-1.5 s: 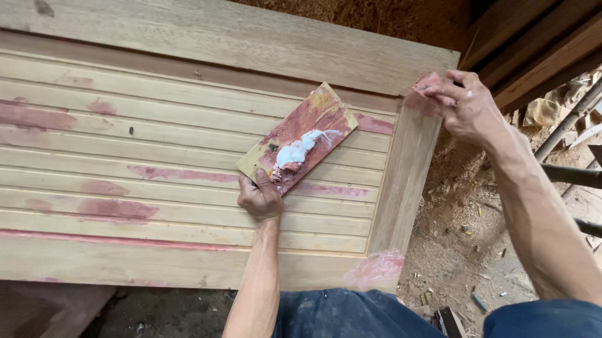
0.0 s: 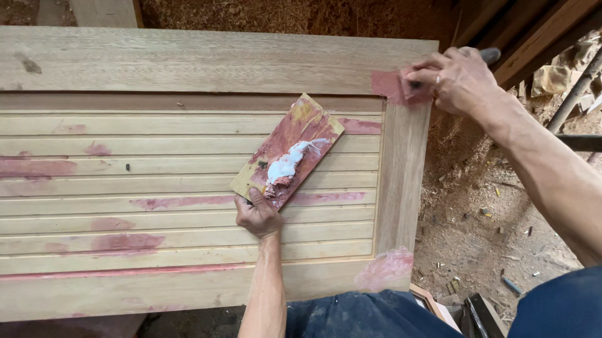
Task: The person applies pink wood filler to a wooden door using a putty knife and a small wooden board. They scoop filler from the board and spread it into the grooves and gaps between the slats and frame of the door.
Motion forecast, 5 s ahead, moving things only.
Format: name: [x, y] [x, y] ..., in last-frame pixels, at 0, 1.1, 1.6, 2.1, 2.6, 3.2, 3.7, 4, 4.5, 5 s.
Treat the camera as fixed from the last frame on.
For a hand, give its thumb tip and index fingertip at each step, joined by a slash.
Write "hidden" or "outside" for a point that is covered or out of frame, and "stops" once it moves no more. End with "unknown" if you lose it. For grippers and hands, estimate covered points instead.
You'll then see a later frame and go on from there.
small wooden board with filler: [289, 153] [287, 156] [311, 184] [236, 145] [234, 144] [234, 148] [232, 146] [235, 145] [233, 146] [240, 149]
putty knife: [435, 77] [481, 105] [326, 228] [349, 206] [355, 119] [348, 101] [340, 99] [344, 103] [345, 100] [409, 103]
left hand: [252, 187]/[251, 186] [249, 188]/[252, 188] [279, 216]/[284, 192] [214, 194]/[220, 170] [219, 182]/[223, 187] [218, 189]/[221, 183] [218, 186]/[221, 185] [221, 187]/[223, 184] [221, 187]/[227, 190] [223, 189]/[223, 185]
right hand: [445, 95]/[411, 79] [472, 120]/[461, 109] [323, 234]/[327, 221] [350, 208]/[356, 194] [346, 117]/[369, 112] [340, 91]/[370, 96] [330, 88]/[353, 94] [339, 95]/[362, 99] [343, 89]/[366, 92] [396, 106]/[403, 93]

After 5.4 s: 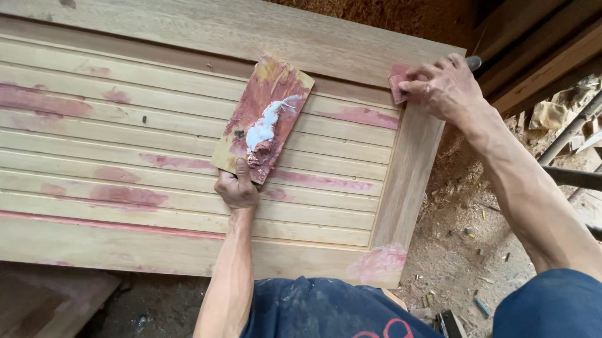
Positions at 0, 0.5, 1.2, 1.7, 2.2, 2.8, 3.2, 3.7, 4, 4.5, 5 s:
small wooden board with filler: [263, 119] [261, 121] [259, 119] [258, 121] [254, 121] [328, 151] [292, 97] [243, 109] stops
putty knife: [423, 78] [474, 73] [461, 122] [447, 142] [443, 133] [344, 183] [381, 183] [372, 108] [370, 92] stops
left hand: [242, 157]/[239, 155] [241, 157]/[237, 155] [241, 158]/[238, 157] [238, 157]/[241, 162] [236, 155]/[236, 158] [295, 186]/[300, 164] [255, 153]/[264, 128] [208, 143]/[223, 138] [210, 145]/[224, 140] stops
right hand: [428, 97]/[403, 87] [470, 98]/[443, 83] [466, 136]/[455, 127] [435, 130]/[434, 130] [452, 120]/[448, 110] [341, 195]/[346, 183] [377, 181]/[381, 172] [357, 102]/[380, 104] [356, 81]/[383, 94] [355, 78]/[383, 93] [359, 77]/[386, 89]

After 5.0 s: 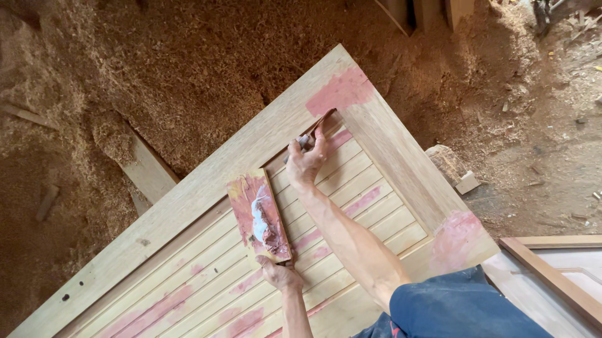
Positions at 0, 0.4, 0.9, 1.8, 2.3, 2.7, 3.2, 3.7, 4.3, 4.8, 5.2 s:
small wooden board with filler: [260, 217] [259, 217] [259, 218] [263, 213] [257, 217] [258, 218] [259, 218] [258, 219] [289, 225] [319, 263] [314, 217]
putty knife: [310, 134] [316, 133] [315, 133] [363, 78] [336, 78] [347, 57] [382, 61] [389, 102] [351, 253] [372, 251] [404, 147]
left hand: [254, 258]/[264, 242] [255, 258]/[265, 242] [255, 258]/[267, 243] [263, 251]/[285, 256] [254, 260]/[273, 246] [255, 260]/[269, 246] [256, 260]/[276, 248] [259, 259]/[269, 246] [280, 271]/[281, 245] [294, 304]/[298, 278] [298, 261]/[300, 241]
right hand: [293, 137]/[319, 124] [301, 137]/[324, 123] [301, 137]/[321, 123] [363, 81]/[355, 80] [353, 79]/[334, 96] [364, 62]/[340, 73] [389, 77]/[379, 75] [392, 105]/[393, 111] [358, 261]/[346, 250] [387, 260]/[365, 255] [403, 155]/[394, 136]

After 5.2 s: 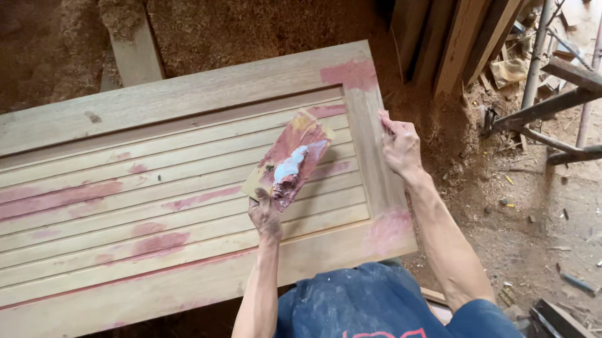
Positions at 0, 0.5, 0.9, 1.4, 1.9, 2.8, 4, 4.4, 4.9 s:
small wooden board with filler: [288, 161] [296, 152] stops
putty knife: [387, 130] [376, 99] [377, 100] [382, 98] [375, 102] [390, 79] [386, 91] [381, 94] [403, 71]
left hand: [258, 190]/[263, 180] [270, 178]/[275, 191] [271, 179]/[276, 189] [273, 178]/[276, 188] stops
right hand: [383, 134]/[382, 118] [373, 111]/[371, 98] [375, 105]/[371, 95] [379, 104]/[376, 97] [371, 100]/[369, 95] [398, 88]/[380, 90] [385, 101]/[381, 93] [380, 106]/[372, 98] [414, 83]/[386, 75]

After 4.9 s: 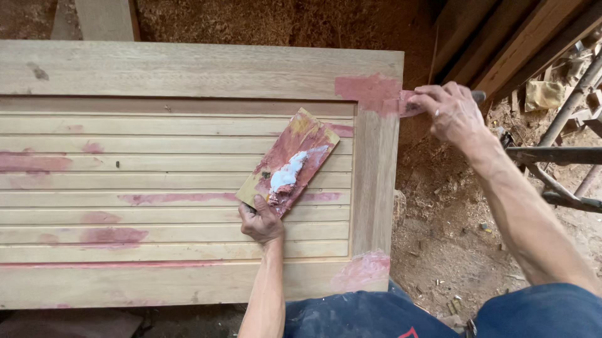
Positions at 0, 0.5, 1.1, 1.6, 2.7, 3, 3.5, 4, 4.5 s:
small wooden board with filler: [289, 163] [288, 164] [289, 164] [274, 165] [293, 153] [297, 154] [296, 153] [294, 154] [293, 157]
putty knife: [435, 100] [431, 68] [455, 70] [398, 140] [346, 186] [308, 203] [294, 217] [316, 206] [313, 186]
left hand: [258, 194]/[254, 197] [257, 195]/[254, 198] [256, 195]/[249, 197] [244, 194]/[245, 208] [256, 187]/[260, 188] [263, 185]/[266, 185] stops
right hand: [442, 119]/[414, 100] [438, 87]/[403, 81] [451, 93]/[424, 71] [396, 136]/[395, 114] [346, 196]/[339, 177] [306, 213]/[305, 193] [285, 207]/[286, 206] [308, 198]/[304, 187] [314, 197]/[306, 184]

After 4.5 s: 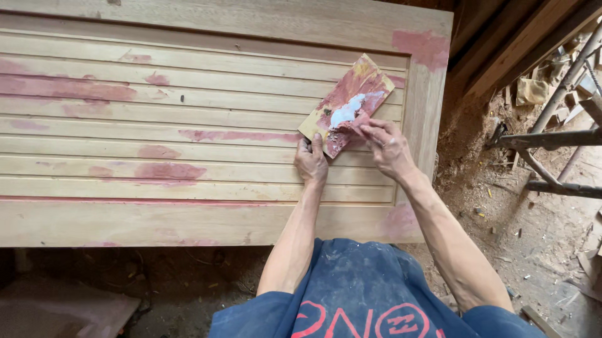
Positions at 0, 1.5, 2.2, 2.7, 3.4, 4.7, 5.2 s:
small wooden board with filler: [347, 106] [347, 106] [347, 104] [361, 113] [369, 139] [382, 140] [381, 141]
putty knife: [368, 131] [363, 126] [368, 120] [432, 158] [445, 75] [464, 93] [472, 74]
left hand: [317, 134]/[316, 138] [319, 133]/[317, 138] [319, 134]/[318, 143] [324, 141]/[325, 141] [348, 163]/[347, 164] [359, 157]/[361, 164] [357, 160]/[360, 164]
right hand: [367, 143]/[362, 129] [377, 140]/[359, 128] [379, 132]/[362, 125] [436, 144]/[430, 128] [455, 63]/[443, 57] [465, 92]/[449, 73] [473, 61]/[456, 41]

